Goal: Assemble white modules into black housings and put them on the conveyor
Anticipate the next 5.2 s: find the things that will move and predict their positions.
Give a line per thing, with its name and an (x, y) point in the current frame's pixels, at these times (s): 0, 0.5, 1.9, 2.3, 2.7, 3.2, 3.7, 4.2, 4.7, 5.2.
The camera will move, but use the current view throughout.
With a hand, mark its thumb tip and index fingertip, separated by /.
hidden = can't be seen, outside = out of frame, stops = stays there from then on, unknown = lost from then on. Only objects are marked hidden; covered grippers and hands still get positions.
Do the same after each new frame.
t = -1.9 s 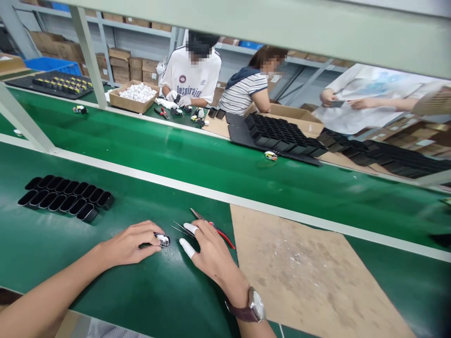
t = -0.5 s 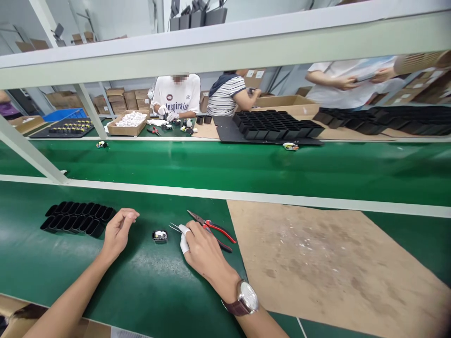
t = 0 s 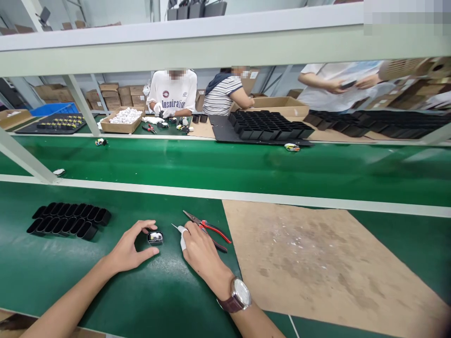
black housing with white module fitted: (155, 238) (151, 209) (202, 175) stops
metal tweezers: (178, 228) (175, 226) (189, 240) (189, 240) (178, 229) (184, 222) (183, 225) (181, 231) stops
black plastic housing: (90, 234) (90, 234) (88, 232) (134, 225) (156, 228) (156, 228) (156, 228) (137, 229) (133, 233) (138, 230)
white module: (59, 172) (59, 172) (59, 172) (59, 172) (59, 172) (131, 175) (176, 235) (144, 241) (122, 234) (143, 222)
left hand: (154, 245)/(154, 222) (151, 211)/(157, 199) (99, 226)/(99, 221) (139, 231)/(137, 232) (129, 194)/(126, 188) (129, 181)/(131, 175) (167, 244)/(171, 228) (150, 238)/(154, 212) (150, 243)/(154, 219) (150, 242)/(154, 217)
right hand: (189, 237)/(182, 236) (180, 242)/(173, 237) (174, 260)/(164, 264) (177, 262)/(165, 264) (191, 240)/(183, 234) (198, 243)/(186, 236) (186, 241)/(174, 226) (166, 250)/(165, 229) (166, 245)/(160, 226) (171, 243)/(167, 227)

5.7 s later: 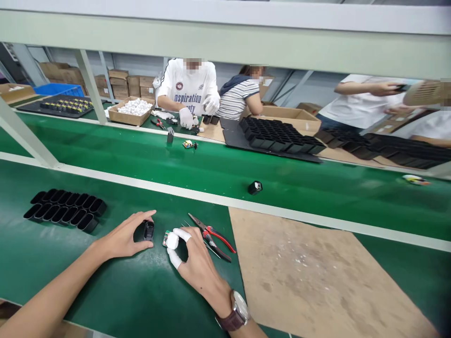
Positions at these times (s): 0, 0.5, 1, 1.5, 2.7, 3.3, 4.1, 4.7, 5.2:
metal tweezers: (197, 238) (197, 238) (197, 238) (197, 238) (197, 238) (197, 238) (197, 238) (197, 238) (185, 231)
black plastic housing: (148, 231) (151, 234) (151, 234) (151, 234) (155, 237) (158, 238) (154, 241) stops
white module: (171, 240) (170, 244) (165, 239) (164, 242) (161, 238) (165, 239) (164, 237) (157, 239) (158, 236)
left hand: (151, 244)/(156, 211) (161, 251)/(165, 228) (164, 245)/(165, 237) (164, 245)/(167, 237) (158, 243)/(164, 218) (160, 245)/(165, 218) (160, 250)/(165, 219) (160, 255)/(166, 220) (162, 257)/(165, 220)
right hand: (177, 243)/(173, 230) (174, 247)/(168, 230) (173, 251)/(170, 234) (170, 255)/(168, 236) (176, 250)/(173, 229) (175, 249)/(172, 228) (170, 253)/(167, 244) (175, 245)/(174, 231) (199, 243)/(188, 238)

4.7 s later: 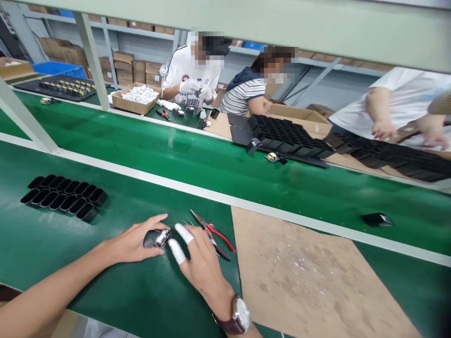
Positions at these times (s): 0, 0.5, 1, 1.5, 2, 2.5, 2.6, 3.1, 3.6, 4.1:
metal tweezers: (192, 226) (187, 229) (175, 233) (175, 236) (174, 240) (171, 243) (171, 243) (175, 239) (183, 239) (191, 239)
right hand: (176, 241)/(176, 227) (200, 240)/(189, 234) (187, 243)/(176, 237) (186, 248)/(179, 253) (187, 250)/(182, 260) (184, 254)/(178, 264) (183, 255)/(177, 264) (188, 249)/(182, 256) (176, 246)/(169, 232) (170, 249)/(163, 234)

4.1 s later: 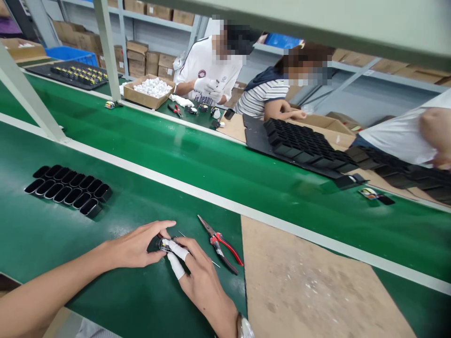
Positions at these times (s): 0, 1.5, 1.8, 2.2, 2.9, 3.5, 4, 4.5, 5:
metal tweezers: (199, 250) (192, 245) (192, 242) (207, 237) (208, 251) stops
black plastic housing: (156, 244) (175, 258) (205, 267) (201, 174) (209, 183) stops
white module: (166, 245) (179, 257) (210, 267) (203, 171) (210, 179) stops
black plastic housing: (91, 208) (91, 208) (91, 208) (91, 208) (91, 208) (91, 208) (91, 209) (149, 224) (149, 227)
white module: (38, 123) (38, 123) (38, 123) (38, 123) (112, 148) (166, 227) (160, 229) (168, 235) (168, 237)
left hand: (161, 251)/(175, 224) (164, 254)/(167, 253) (165, 238)/(166, 240) (159, 160)/(156, 158) (114, 147)/(111, 141) (160, 231)/(170, 207) (107, 194)/(98, 196) (157, 225)/(148, 229) (141, 215)/(148, 220)
right hand: (175, 256)/(168, 241) (192, 245)/(191, 238) (198, 253)/(192, 250) (201, 244)/(195, 242) (188, 261)/(175, 258) (183, 253)/(177, 237) (165, 247)/(171, 226) (173, 242)/(168, 226) (175, 245)/(176, 221)

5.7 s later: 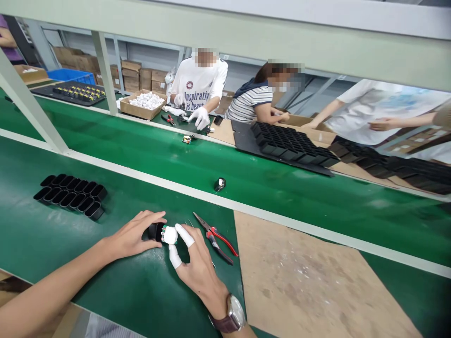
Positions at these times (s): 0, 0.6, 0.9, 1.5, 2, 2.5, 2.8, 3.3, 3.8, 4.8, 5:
metal tweezers: (199, 242) (199, 242) (199, 242) (199, 242) (199, 242) (193, 228) (178, 232) (174, 235) (167, 236) (165, 236) (169, 235)
white module: (169, 235) (168, 236) (168, 236) (168, 235) (165, 236) (158, 230) (159, 232) (162, 238) stops
left hand: (158, 242)/(166, 212) (160, 244)/(168, 214) (161, 244)/(170, 214) (162, 245)/(170, 215) (162, 248)/(170, 220) (156, 240)/(166, 213) (160, 240)/(164, 229) (161, 245)/(167, 235) stops
right hand: (178, 244)/(176, 224) (176, 245)/(173, 224) (176, 244)/(172, 224) (175, 245)/(170, 227) (169, 249)/(168, 244) (197, 236)/(193, 233) (191, 244)/(184, 246) (187, 245)/(183, 255) (180, 244)/(175, 252) stops

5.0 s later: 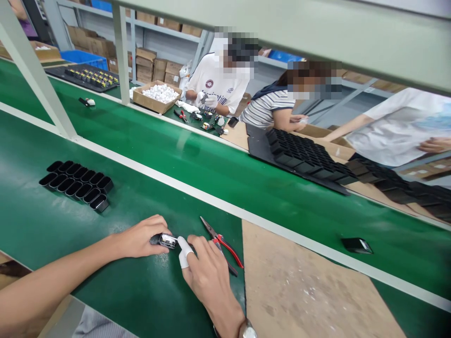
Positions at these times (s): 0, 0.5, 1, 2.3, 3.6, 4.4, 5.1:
metal tweezers: (177, 238) (173, 238) (175, 240) (203, 242) (186, 237) (185, 233) (190, 235)
black plastic housing: (163, 241) (162, 241) (162, 241) (158, 235) (173, 241) (179, 169) (193, 169)
white module: (168, 240) (167, 239) (168, 240) (169, 237) (176, 239) (180, 167) (194, 164)
left hand: (168, 250)/(172, 239) (168, 250)/(173, 239) (168, 250)/(172, 239) (163, 244)/(163, 233) (165, 246)/(165, 246) (174, 170)/(172, 163) (190, 223)/(175, 232)
right hand: (190, 250)/(184, 257) (188, 249)/(182, 259) (189, 251)/(182, 256) (173, 250)/(166, 235) (196, 240)/(192, 228) (194, 244)/(189, 242) (195, 244)/(188, 241)

